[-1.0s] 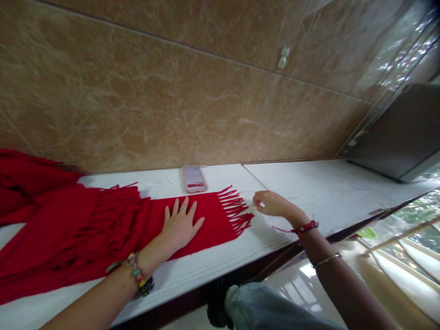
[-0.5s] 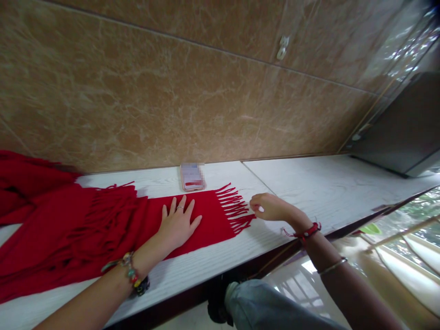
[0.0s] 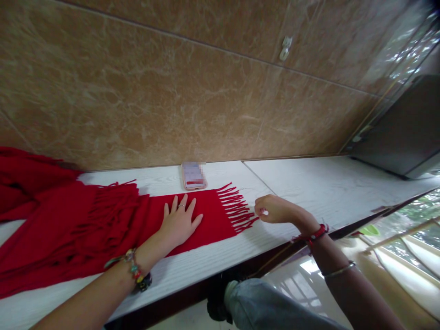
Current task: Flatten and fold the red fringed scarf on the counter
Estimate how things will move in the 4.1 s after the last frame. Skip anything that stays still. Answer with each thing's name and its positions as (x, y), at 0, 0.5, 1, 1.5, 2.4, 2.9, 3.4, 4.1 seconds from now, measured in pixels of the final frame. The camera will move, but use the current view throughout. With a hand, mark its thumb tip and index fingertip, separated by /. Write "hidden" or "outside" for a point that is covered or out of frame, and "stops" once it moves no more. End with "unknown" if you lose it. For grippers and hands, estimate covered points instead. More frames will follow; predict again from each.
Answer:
red fringed scarf: (131, 227) (130, 229) (143, 234) (143, 234) (145, 231) (136, 234) (138, 226) (146, 226)
left hand: (200, 215)/(194, 200) (201, 215)/(194, 200) (167, 216)/(164, 200) (84, 224)/(81, 200) (34, 229)/(32, 229) (29, 230)/(29, 229) (22, 229)/(33, 225) (164, 233)/(168, 213)
right hand: (264, 215)/(264, 220) (262, 218)/(263, 226) (205, 209)/(201, 216) (144, 198)/(136, 200) (75, 222)/(81, 203) (100, 197)/(89, 189) (183, 171)/(175, 167) (218, 201)/(210, 199)

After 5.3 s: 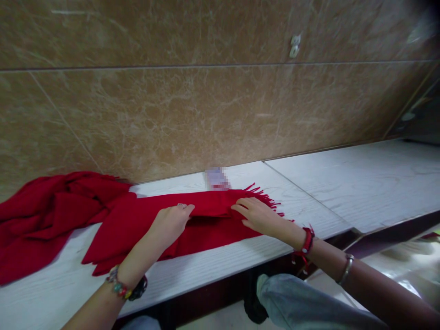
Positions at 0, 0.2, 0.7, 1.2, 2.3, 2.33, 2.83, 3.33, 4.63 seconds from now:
red fringed scarf: (189, 225) (189, 226) (191, 227) (190, 225) (186, 221) (186, 221) (184, 220) (183, 221) (178, 223)
left hand: (187, 215)/(192, 212) (183, 214)/(189, 211) (180, 214)/(186, 213) (174, 217)/(188, 215) (186, 233)/(192, 237) (186, 234)/(192, 239) (183, 236)/(188, 243) (184, 246)/(188, 250) (234, 217)/(227, 203)
right hand: (243, 219)/(231, 210) (247, 209)/(238, 208) (248, 202)/(245, 206) (252, 190)/(241, 191) (259, 202)/(254, 206) (259, 203)/(255, 207) (266, 213)/(261, 219) (280, 207)/(276, 216) (251, 190)/(247, 191)

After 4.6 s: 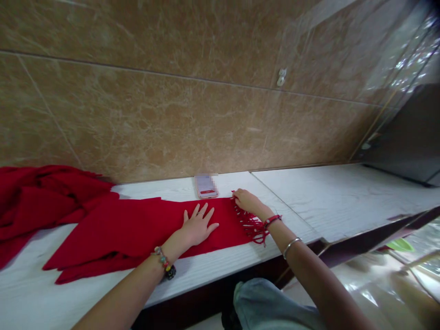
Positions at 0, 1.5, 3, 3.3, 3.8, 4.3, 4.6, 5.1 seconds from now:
right hand: (237, 198)/(234, 198) (259, 200)/(253, 203) (251, 219)/(248, 224) (262, 212)/(256, 215) (269, 216)/(266, 220) (269, 226)/(268, 232) (258, 234)/(251, 238) (268, 228)/(262, 235)

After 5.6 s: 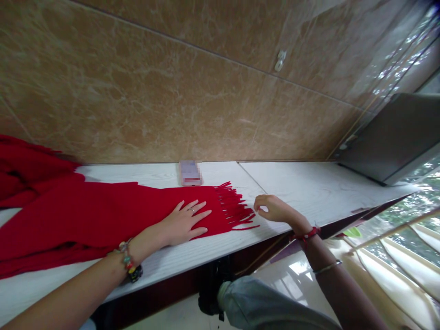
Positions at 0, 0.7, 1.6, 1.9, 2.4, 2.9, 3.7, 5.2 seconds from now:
left hand: (207, 229)/(211, 213) (200, 216)/(199, 200) (211, 212)/(209, 198) unknown
right hand: (260, 209)/(257, 214) (249, 193)/(244, 198) (223, 189)/(219, 188) (244, 183)/(240, 186) (232, 186)/(229, 189) (224, 189)/(223, 191) (233, 186)/(232, 189) (225, 189)/(219, 190)

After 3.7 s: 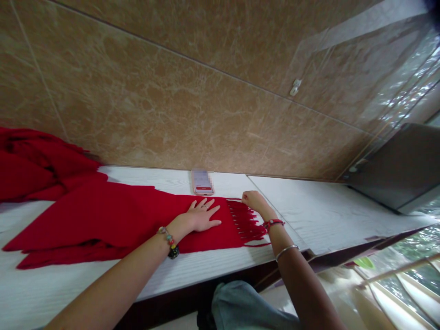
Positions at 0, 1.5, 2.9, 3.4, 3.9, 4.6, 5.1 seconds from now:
red fringed scarf: (148, 219) (149, 219) (151, 218) (156, 216) (160, 216) (148, 221) (150, 220)
right hand: (244, 198)/(242, 201) (237, 201)/(230, 201) (257, 232)/(255, 240) (258, 241)/(258, 251) (237, 239)/(233, 214) (226, 212)/(226, 196) (246, 208)/(239, 201)

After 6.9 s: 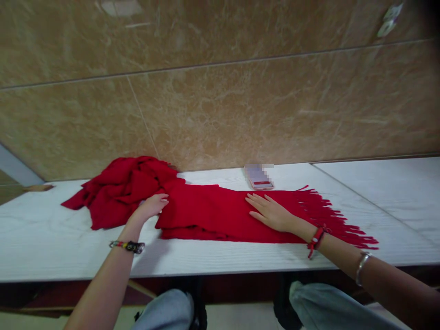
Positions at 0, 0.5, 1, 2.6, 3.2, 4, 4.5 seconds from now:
red fringed scarf: (241, 215) (271, 214) (274, 213) (241, 215) (244, 217) (251, 217) (231, 222)
left hand: (174, 201)/(173, 198) (193, 204)/(196, 199) (221, 205)/(223, 200) unknown
right hand: (250, 213)/(245, 199) (279, 210)/(269, 197) (280, 208)/(271, 196) (282, 208)/(273, 197) (284, 209)/(274, 198) (293, 213)/(282, 200) (293, 212)/(282, 200)

